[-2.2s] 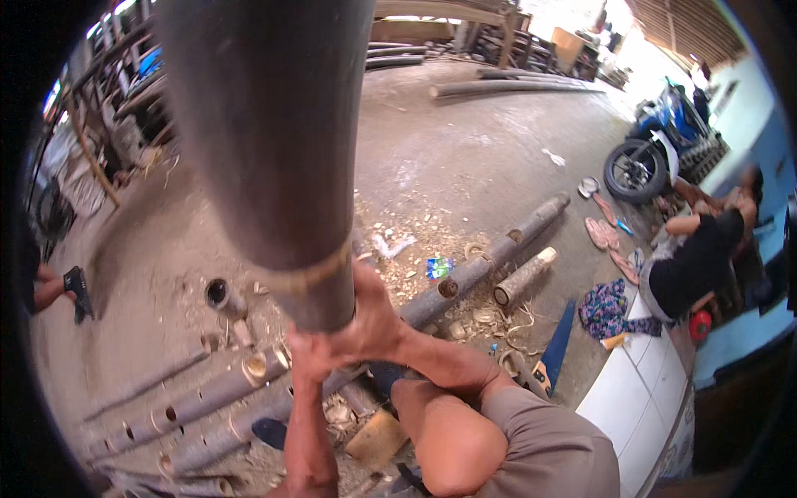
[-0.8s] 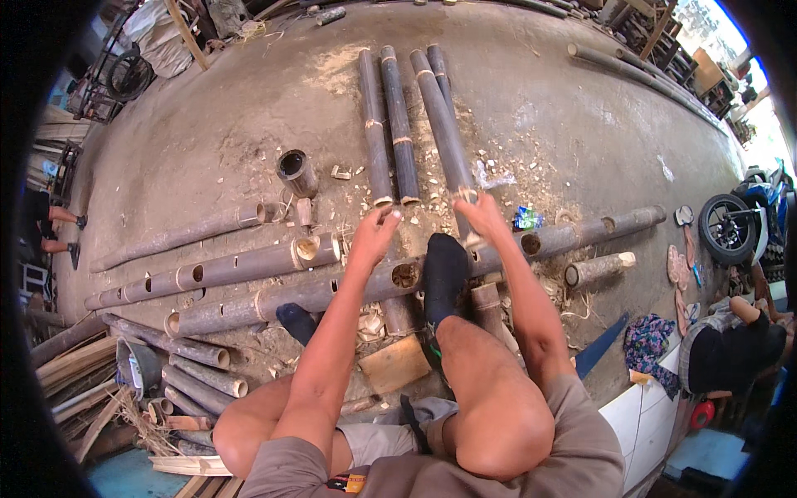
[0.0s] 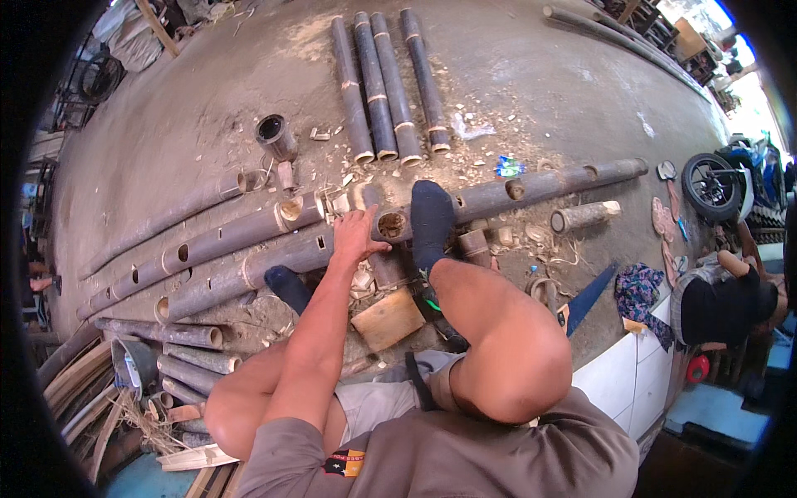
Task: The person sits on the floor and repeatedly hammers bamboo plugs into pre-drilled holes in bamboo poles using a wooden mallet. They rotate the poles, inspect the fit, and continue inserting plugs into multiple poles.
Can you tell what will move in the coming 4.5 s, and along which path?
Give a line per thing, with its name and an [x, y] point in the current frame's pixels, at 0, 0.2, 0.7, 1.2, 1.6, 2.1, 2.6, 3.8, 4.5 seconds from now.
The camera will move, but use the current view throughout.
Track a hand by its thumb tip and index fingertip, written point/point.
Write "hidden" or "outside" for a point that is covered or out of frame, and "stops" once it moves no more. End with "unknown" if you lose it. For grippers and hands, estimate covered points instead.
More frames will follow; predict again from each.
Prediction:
short dark bamboo pole: [425, 77] [425, 77] [425, 77] [425, 77] [425, 77] [425, 77] [425, 77] [429, 73] [397, 136]
long bamboo pole with holes: [389, 225] [391, 230] [440, 213] [439, 208] [421, 213] [414, 206] [427, 214] [408, 215] [410, 214]
thick bamboo mallet: [474, 248] [476, 253] [485, 262] [480, 257] [474, 257] [474, 258] [502, 260] [510, 300] [510, 300]
left hand: [387, 251]/[374, 206] [373, 250]/[361, 205] [282, 279]/[273, 242] [410, 241]/[400, 204] [339, 270]/[328, 223] [327, 259]/[320, 217] [327, 266]/[319, 223] [335, 269]/[326, 225] [364, 189]/[355, 182]
right hand: [487, 306]/[510, 278] [491, 323]/[516, 296] [458, 288]/[483, 258] [462, 288]/[487, 257] [465, 290]/[491, 258] [467, 283]/[492, 257] [489, 283]/[510, 265] [436, 136]/[453, 138] [402, 226]/[404, 220]

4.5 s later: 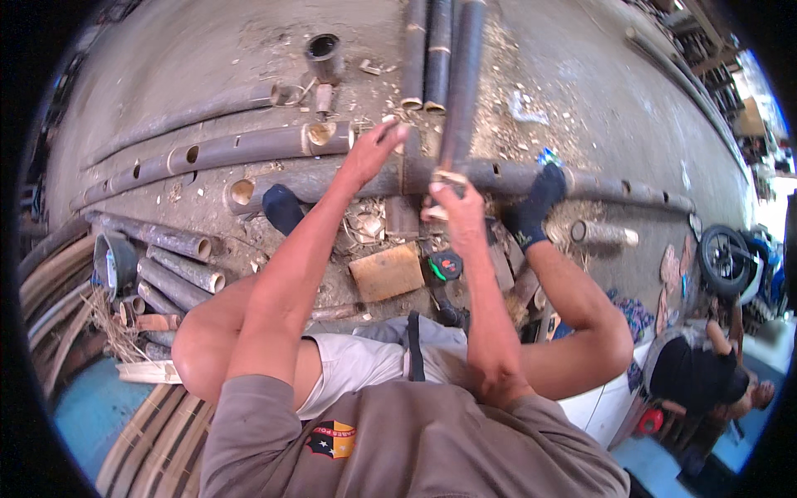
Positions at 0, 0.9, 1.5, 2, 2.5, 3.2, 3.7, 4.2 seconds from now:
short dark bamboo pole: [463, 93] [396, 90] [444, 87] [444, 83] [432, 76] [381, 72] [352, 59] [352, 59]
wooden-handled chisel: [501, 264] [501, 264] [501, 264] [501, 264] [501, 264] [490, 243] [488, 241] [471, 253]
small hatchet: hidden [477, 248] [459, 232] [439, 212] [424, 209] [464, 251] stops
left hand: [407, 136]/[396, 126] [423, 96]/[396, 80] [459, 110]/[432, 86] [457, 107]/[432, 82] [454, 105]/[432, 87] [392, 100]/[365, 104] [437, 172]/[418, 147] [384, 203]/[388, 159]
right hand: [434, 185]/[437, 179] [462, 254]/[484, 241] [456, 224]/[457, 226] [428, 220]/[436, 224] [412, 231]/[419, 231] [484, 264]/[500, 252] [481, 260]/[504, 255] [466, 270]/[488, 258]

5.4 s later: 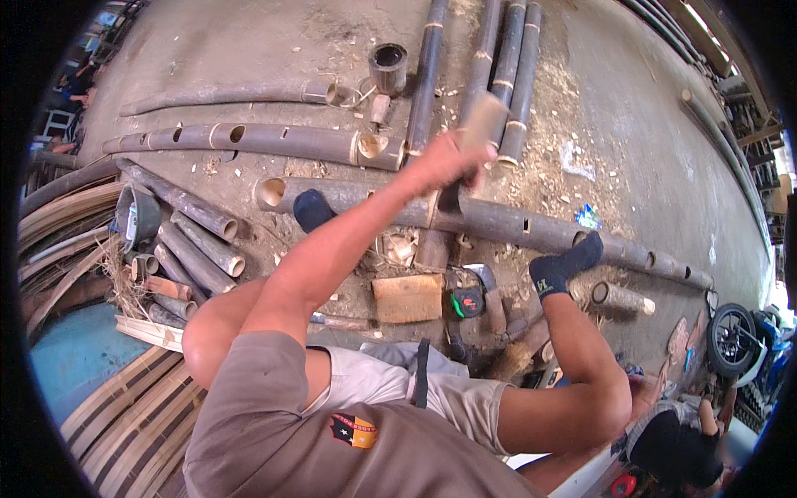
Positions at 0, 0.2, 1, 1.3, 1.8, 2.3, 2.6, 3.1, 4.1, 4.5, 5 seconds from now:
thick bamboo mallet: [517, 355] [517, 355] [625, 364] [662, 363] [654, 338] [612, 296] [605, 293] [572, 279] [623, 289] [638, 294] [609, 278]
wooden-handled chisel: [471, 143] [359, 49] [394, 44] [543, 266] [531, 267] [521, 225] [522, 224] [525, 219] [521, 220] [516, 220] [511, 216]
left hand: [491, 155]/[482, 157] [371, 33]/[370, 42] [426, 44]/[397, 42] [538, 276]/[544, 242] [529, 279]/[534, 254] [526, 239]/[521, 220] [525, 240]/[519, 221] [524, 234]/[519, 215] [513, 234]/[510, 217] [509, 232]/[508, 217] [514, 215]/[505, 204]
right hand: [672, 373]/[681, 367] [601, 287]/[615, 286] [559, 277]/[577, 275] [620, 347]/[638, 346] [634, 380]/[626, 353] [562, 346]/[583, 314] [554, 342]/[575, 311] [543, 311]/[566, 286] [572, 305]/[572, 296] [598, 300]/[606, 282] [595, 297]/[596, 285]

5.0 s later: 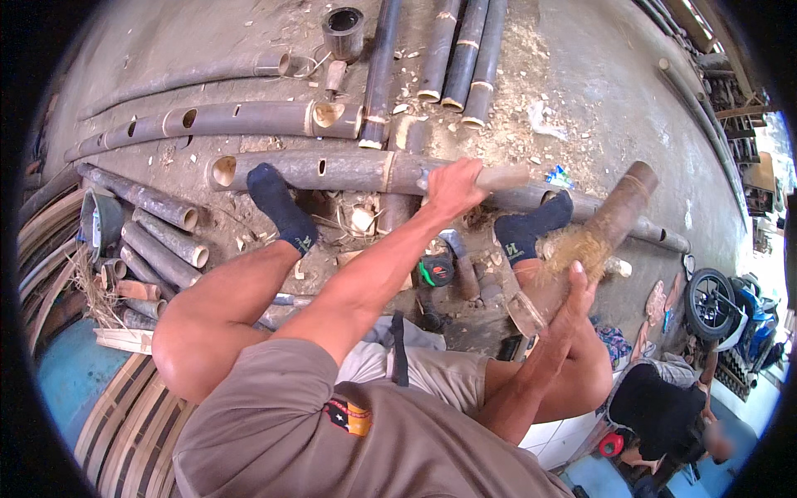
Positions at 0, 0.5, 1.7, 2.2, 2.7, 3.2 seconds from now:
thick bamboo mallet: [588, 245] [523, 214] [439, 157] [139, 133] hidden [92, 106]
wooden-handled chisel: [479, 179] [336, 135] [348, 143] [352, 148] [356, 152] [360, 157]
left hand: [484, 178]/[473, 167] [357, 121]/[353, 124] [374, 142]/[368, 142] [376, 146]/[377, 148] stops
right hand: [573, 264]/[573, 250] [488, 259]/[539, 221] [428, 233]/[486, 158] [228, 150]/[153, 98] [155, 143]/[108, 80] [215, 145]/[158, 94]

